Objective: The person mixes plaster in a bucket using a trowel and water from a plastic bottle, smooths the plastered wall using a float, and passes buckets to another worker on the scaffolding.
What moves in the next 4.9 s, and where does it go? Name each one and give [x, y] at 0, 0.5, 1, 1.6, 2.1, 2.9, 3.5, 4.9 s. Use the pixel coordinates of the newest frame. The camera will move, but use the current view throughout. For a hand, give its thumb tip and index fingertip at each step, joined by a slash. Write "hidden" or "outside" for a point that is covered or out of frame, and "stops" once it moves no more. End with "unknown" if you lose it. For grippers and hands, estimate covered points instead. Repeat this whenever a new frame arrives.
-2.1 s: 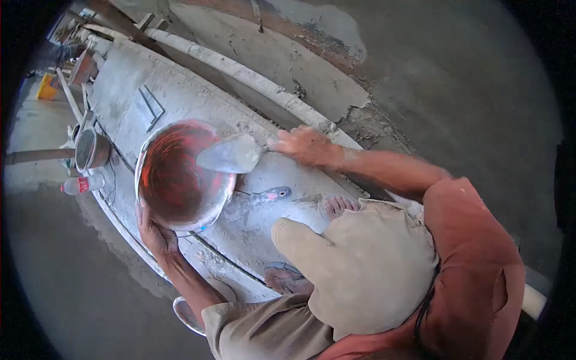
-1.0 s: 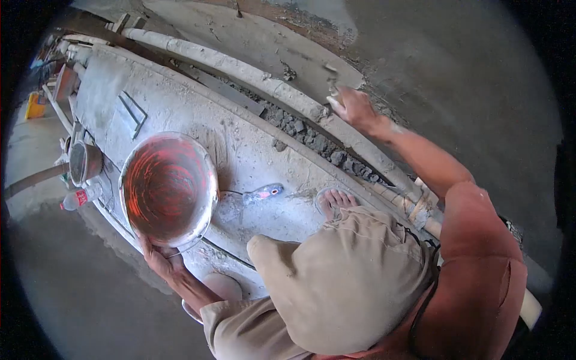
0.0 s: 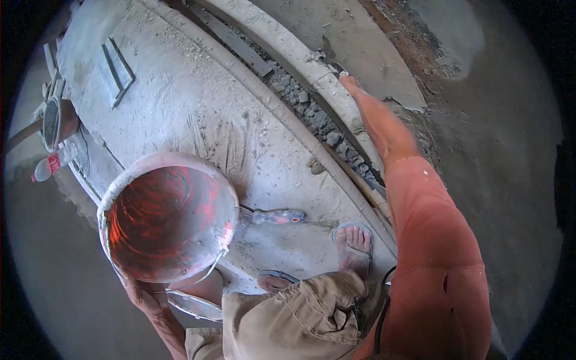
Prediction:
red plaster-stained bucket: [168, 217] [155, 221] [153, 223] [161, 218] [160, 204] [160, 198] [163, 206] [199, 296]
wooden-handled trowel: [336, 68] [327, 58] [320, 53] [351, 93] [386, 127] [432, 177] [364, 195] [252, 208]
putty knife with blue and pink handle: [265, 216] [265, 216] [265, 216] [265, 216] [265, 216] [265, 216] [265, 216] [254, 217]
left hand: [125, 271]/[119, 249] [118, 267]/[119, 247] [120, 266]/[120, 246] [121, 272]/[119, 251] [128, 272]/[125, 250] [133, 271]/[129, 249] [133, 281]/[128, 258] [226, 316]/[242, 320]
right hand: [336, 73]/[342, 76] [320, 68]/[327, 71] [324, 65]/[334, 64] [345, 103]/[347, 96] [402, 147]/[397, 137] [431, 209]/[438, 187] [359, 218]/[371, 195] [288, 208]/[294, 197]

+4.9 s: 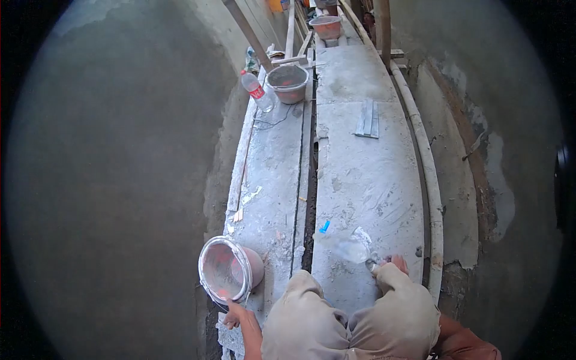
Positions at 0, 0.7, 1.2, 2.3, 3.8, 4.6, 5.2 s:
red plaster-stained bucket: [225, 269] [236, 267] [227, 219] [252, 124] [251, 134] stops
pale pink plaster-coated bucket: [252, 268] [269, 277] hidden hidden [279, 103] stops
gray-coated bucket with mortar: [288, 84] [288, 84] [288, 84] [288, 84] [287, 90] [332, 64] [335, 64]
wooden-handled trowel: [360, 249] [393, 235] [493, 176] [388, 66] [381, 57] [359, 50] [353, 72]
putty knife with blue and pink handle: [355, 256] [376, 229] [482, 160] [364, 49] [348, 44] stops
left hand: [227, 301]/[227, 318] [232, 296]/[238, 296] [216, 263]/[226, 266] [247, 142]/[251, 148] [288, 97]/[281, 106] [323, 54]/[319, 50] [329, 54]/[326, 47]
right hand: [381, 264]/[387, 261] [412, 268]/[415, 249] [498, 254]/[502, 243] [394, 83]/[400, 86] [387, 80]/[391, 79] [384, 57]/[379, 51] [369, 77]/[373, 77]

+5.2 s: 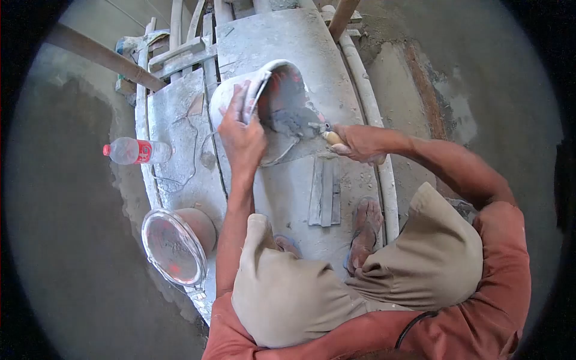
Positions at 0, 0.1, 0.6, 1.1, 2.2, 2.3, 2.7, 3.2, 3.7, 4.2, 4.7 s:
gray-coated bucket with mortar: [265, 111] [264, 110] [254, 103] [251, 106] [266, 128] [272, 133] [272, 140] [266, 135] [277, 126] [245, 130] [259, 118]
wooden-handled trowel: [301, 124] [302, 123] [294, 92] [298, 69] [279, 65] [303, 55] [341, 44] [346, 46] [315, 73] [321, 59] [293, 90]
left hand: [254, 106]/[246, 82] [249, 103]/[242, 82] [220, 91]/[219, 79] [215, 98]/[213, 85] [211, 124]/[213, 112] [214, 126]/[219, 115] [243, 98]/[242, 72] [312, 192]/[314, 176] [264, 172]/[253, 156] [221, 132]/[214, 105] [258, 94]/[256, 77]
right hand: [335, 146]/[338, 135] [340, 144]/[342, 131] [344, 116]/[342, 100] [341, 99]/[340, 82] [305, 103]/[302, 104] [328, 98]/[323, 98] [358, 89]/[356, 95] [358, 90]/[357, 97] [359, 99]/[352, 112] [370, 106]/[369, 87] [324, 115]/[326, 108]

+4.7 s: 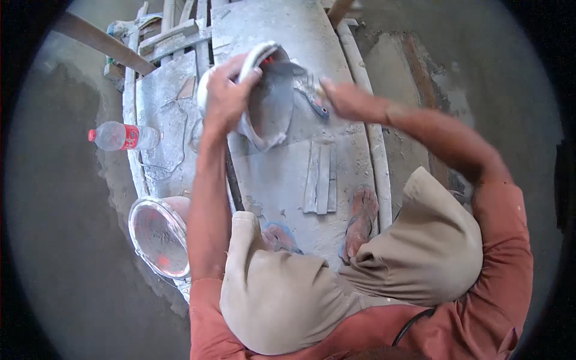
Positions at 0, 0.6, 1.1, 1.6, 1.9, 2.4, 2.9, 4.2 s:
gray-coated bucket with mortar: [256, 97] [259, 99] [273, 97] [278, 103] [265, 101] [243, 96] [251, 91] [260, 89]
wooden-handled trowel: [292, 71] [282, 124] [296, 113] [304, 109] [295, 94] [259, 74] [260, 108] [267, 101]
left hand: [259, 71]/[257, 54] [244, 92]/[237, 69] [264, 91]/[256, 64] [283, 112]/[281, 82] [233, 113]/[226, 87] [187, 97]/[193, 85] [203, 76]/[208, 63] [222, 67]/[228, 55]
right hand: [324, 98]/[325, 92] [295, 129]/[296, 121] [317, 131]/[324, 123] [319, 143]/[323, 138] [326, 138]/[329, 134] [291, 110]/[284, 98] [306, 119]/[285, 113] [321, 121]/[302, 115]

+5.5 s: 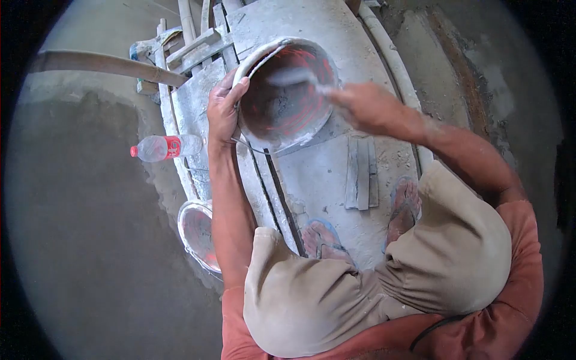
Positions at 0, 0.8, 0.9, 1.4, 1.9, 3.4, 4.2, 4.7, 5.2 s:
gray-coated bucket with mortar: [284, 94] [284, 92] [283, 93] [288, 92] [276, 91] [280, 95] [286, 95] [291, 99] [282, 110]
wooden-handled trowel: [297, 77] [307, 85] [309, 92] [302, 74] [290, 99] [431, 88] [442, 89] [453, 100] [447, 105]
left hand: [245, 81]/[247, 66] [243, 77]/[245, 63] [241, 78]/[244, 65] [249, 78]/[249, 64] [224, 84]/[229, 69] [227, 129]/[233, 112] [249, 124]/[237, 108] [253, 127]/[234, 109] [241, 144]/[229, 131]
right hand: [345, 108]/[330, 97] [346, 112]/[329, 105] [358, 112]/[343, 105] [351, 107]/[332, 94] [341, 119]/[323, 113] [440, 134]/[442, 107] [440, 132]/[447, 127] [449, 132]/[455, 132] [441, 132]/[448, 132]

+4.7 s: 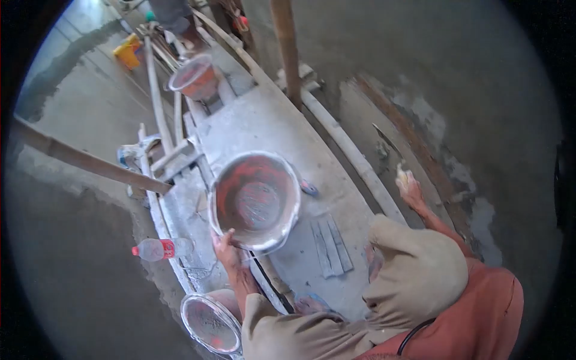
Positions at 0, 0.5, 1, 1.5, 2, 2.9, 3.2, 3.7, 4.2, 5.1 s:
gray-coated bucket with mortar: [255, 202] [252, 210] [252, 213] [252, 213] [251, 217] [267, 211] [263, 210] [262, 202] [271, 198] [271, 205]
wooden-handled trowel: [392, 149] [393, 154] [383, 164] [387, 153] [290, 189] [310, 180] [397, 146] [286, 185] [270, 172] [281, 176]
left hand: [230, 229]/[214, 216] [224, 243]/[213, 233] [224, 245]/[222, 241] [224, 240]/[212, 225] [215, 232]/[212, 213] [232, 214]/[230, 194] [229, 227]/[223, 208] [232, 187]/[232, 179] [247, 182]/[243, 174] [245, 195]/[241, 187]
right hand: [397, 179]/[403, 175] [395, 181]/[402, 177] [386, 185]/[392, 181] [390, 177]/[395, 178] [335, 195]/[329, 186] [357, 189]/[358, 177] [392, 173]/[399, 160] [316, 198]/[316, 190] [310, 182]/[301, 177] [323, 192]/[306, 182]

